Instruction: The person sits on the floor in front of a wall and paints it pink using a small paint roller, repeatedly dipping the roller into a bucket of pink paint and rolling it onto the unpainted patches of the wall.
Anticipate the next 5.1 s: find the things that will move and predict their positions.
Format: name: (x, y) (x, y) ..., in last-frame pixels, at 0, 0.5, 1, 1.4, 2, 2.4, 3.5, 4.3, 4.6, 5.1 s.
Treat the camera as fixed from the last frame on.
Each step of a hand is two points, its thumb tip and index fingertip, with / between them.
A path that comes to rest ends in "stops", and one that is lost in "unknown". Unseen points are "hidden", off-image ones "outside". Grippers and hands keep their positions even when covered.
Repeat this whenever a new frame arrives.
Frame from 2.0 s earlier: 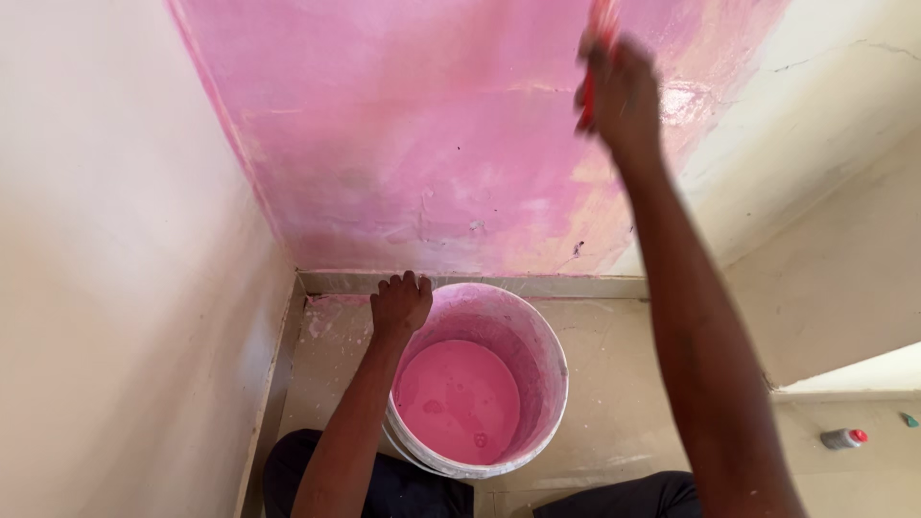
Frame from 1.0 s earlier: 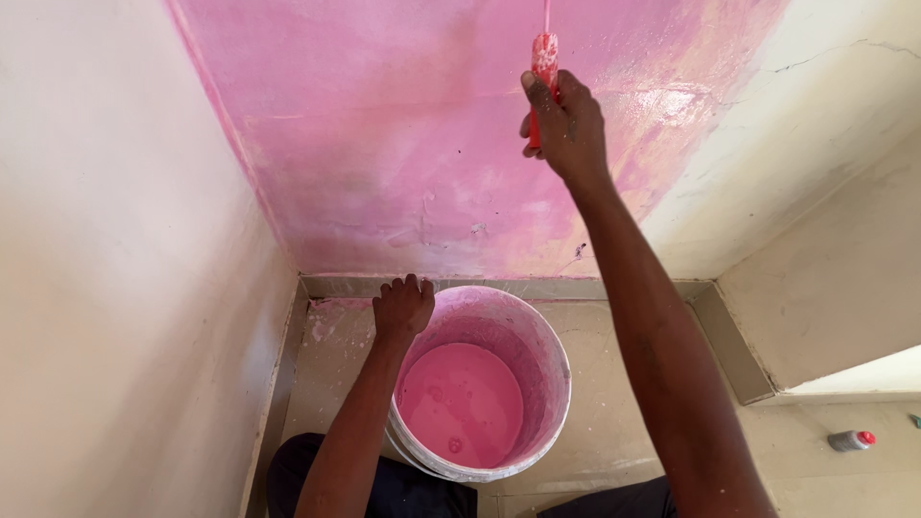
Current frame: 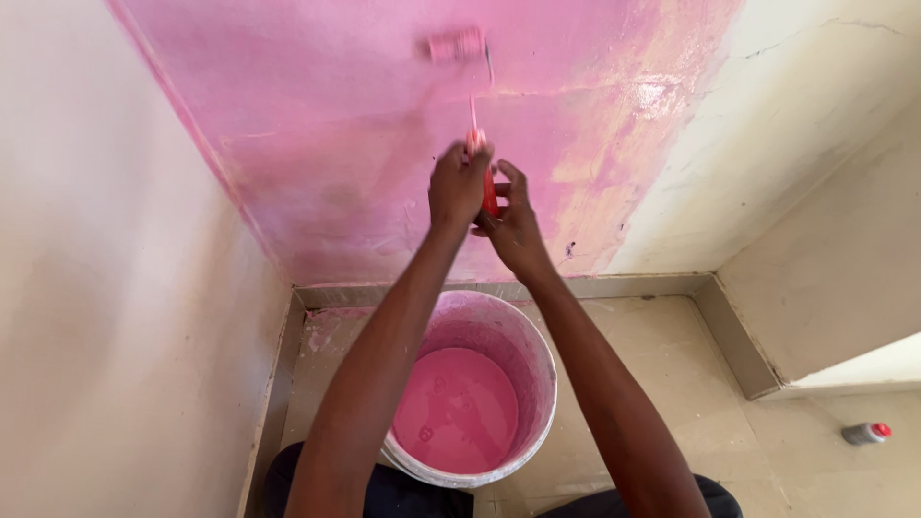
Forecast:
small paint roller with red handle: (475, 132) (413, 207) (422, 179) (455, 98) (454, 212) (487, 127) hidden (520, 72) (494, 64) (412, 185)
left hand: (488, 150)/(483, 159) (421, 216)/(409, 209) (432, 191)/(421, 184) (469, 117)/(463, 115) (468, 215)/(457, 230) (494, 57)/(493, 93) unknown
right hand: (476, 207)/(501, 166) (590, 394)/(590, 383) (558, 414)/(558, 412) stops

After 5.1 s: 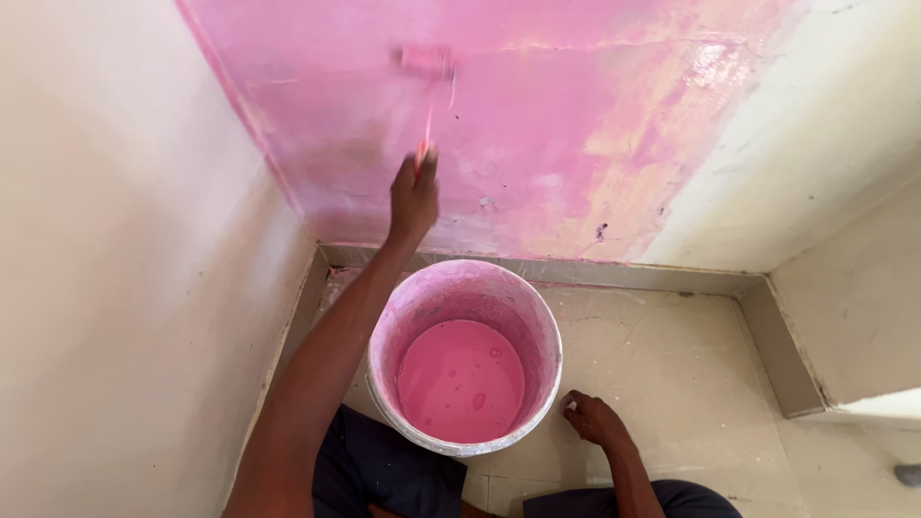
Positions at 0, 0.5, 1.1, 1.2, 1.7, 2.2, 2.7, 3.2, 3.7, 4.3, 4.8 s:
small paint roller with red handle: (424, 141) (407, 131) (386, 118) (379, 54) (401, 111) (418, 157) outside (431, 170) (431, 166) (430, 162) (452, 167)
left hand: (435, 148)/(433, 170) outside (395, 121)/(392, 146) (390, 59)/(388, 89) outside/(384, 12) (427, 161)/(422, 184) outside/(443, 22) (442, 177)/(430, 196) outside (439, 170)/(430, 175) outside/(523, 12)

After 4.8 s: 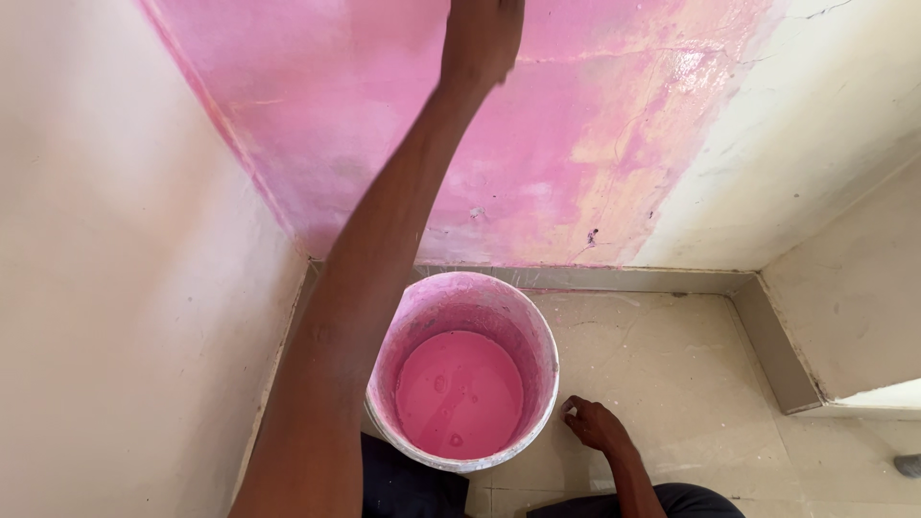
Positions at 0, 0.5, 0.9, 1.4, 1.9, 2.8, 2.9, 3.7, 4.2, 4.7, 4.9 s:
small paint roller with red handle: (440, 182) (460, 186) (520, 36) (513, 185) (588, 34) (605, 68) (635, 9) (592, 182) (686, 46) (589, 267) (581, 287)
left hand: outside/(504, 27) (469, 195)/(461, 213) (530, 54)/(527, 71) (478, 210)/(461, 207) (407, 290)/(384, 281) stops
right hand: (559, 412)/(562, 408) (580, 364)/(584, 352) (499, 170)/(530, 133) (502, 230)/(529, 198) (568, 91)/(613, 54) (584, 123)/(628, 86) (613, 67)/(658, 24) (577, 213)/(614, 184) (665, 98)/(717, 47) (580, 299)/(604, 269) (574, 315)/(594, 287)

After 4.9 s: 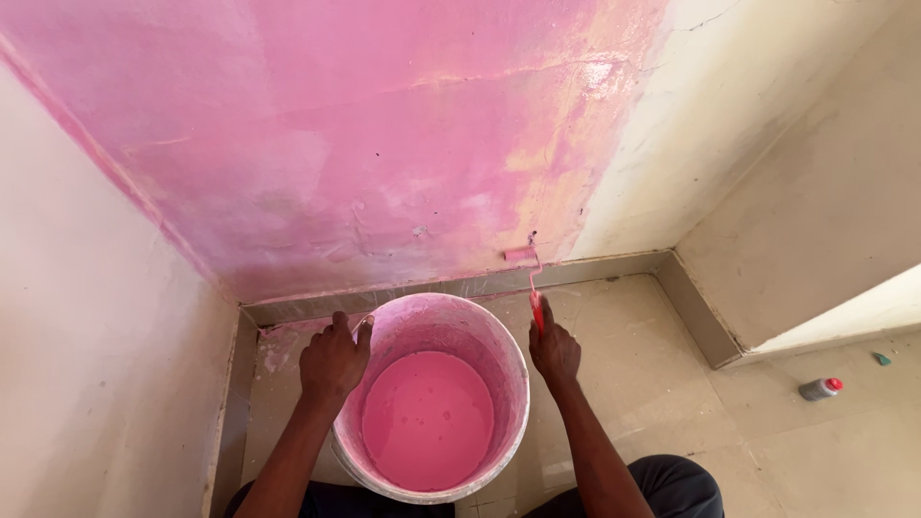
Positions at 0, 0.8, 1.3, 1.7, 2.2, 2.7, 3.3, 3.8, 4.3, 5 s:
small paint roller with red handle: (534, 291) (610, 130) (549, 288) (546, 298) (561, 265) (645, 100) (643, 88) (700, 46) outside (653, 119)
right hand: (532, 319)/(546, 288) (601, 177)/(630, 143) (546, 313)/(561, 286) (541, 322)/(553, 294) (560, 283)/(571, 262) (637, 140)/(667, 102) (636, 128)/(665, 93) unknown

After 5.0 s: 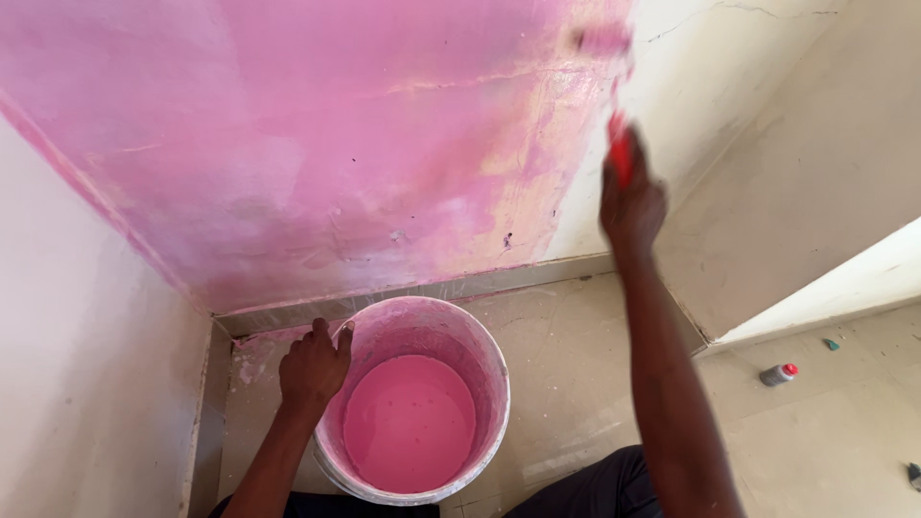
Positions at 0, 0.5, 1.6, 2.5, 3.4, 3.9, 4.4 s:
small paint roller with red handle: (617, 124) (595, 184) (582, 207) (585, 214) (578, 242) (572, 256) (566, 290)
right hand: (606, 158)/(637, 126) (588, 215)/(612, 188) (575, 235)/(597, 210) (580, 246)/(595, 226) (577, 270)/(590, 252) (570, 278)/(585, 259) (566, 310)/(575, 290)

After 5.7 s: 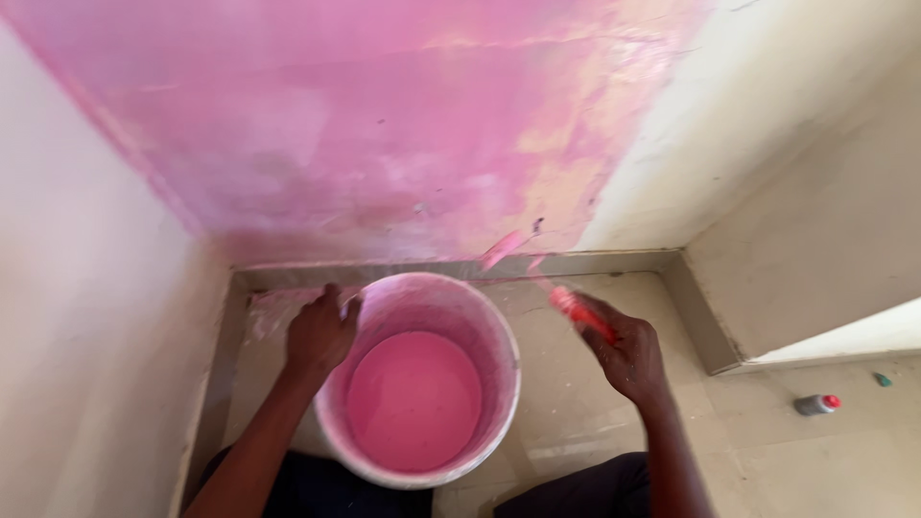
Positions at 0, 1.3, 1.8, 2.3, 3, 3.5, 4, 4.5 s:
small paint roller with red handle: (558, 295) (417, 414) (484, 371) (513, 368) (515, 362) (518, 356) (520, 356) (513, 360)
right hand: (579, 326)/(575, 297) (419, 417)/(418, 407) (514, 408)/(500, 365) (540, 404)/(533, 370) (539, 396)/(531, 364) (543, 392)/(537, 356) (548, 393)/(542, 358) (539, 393)/(528, 359)

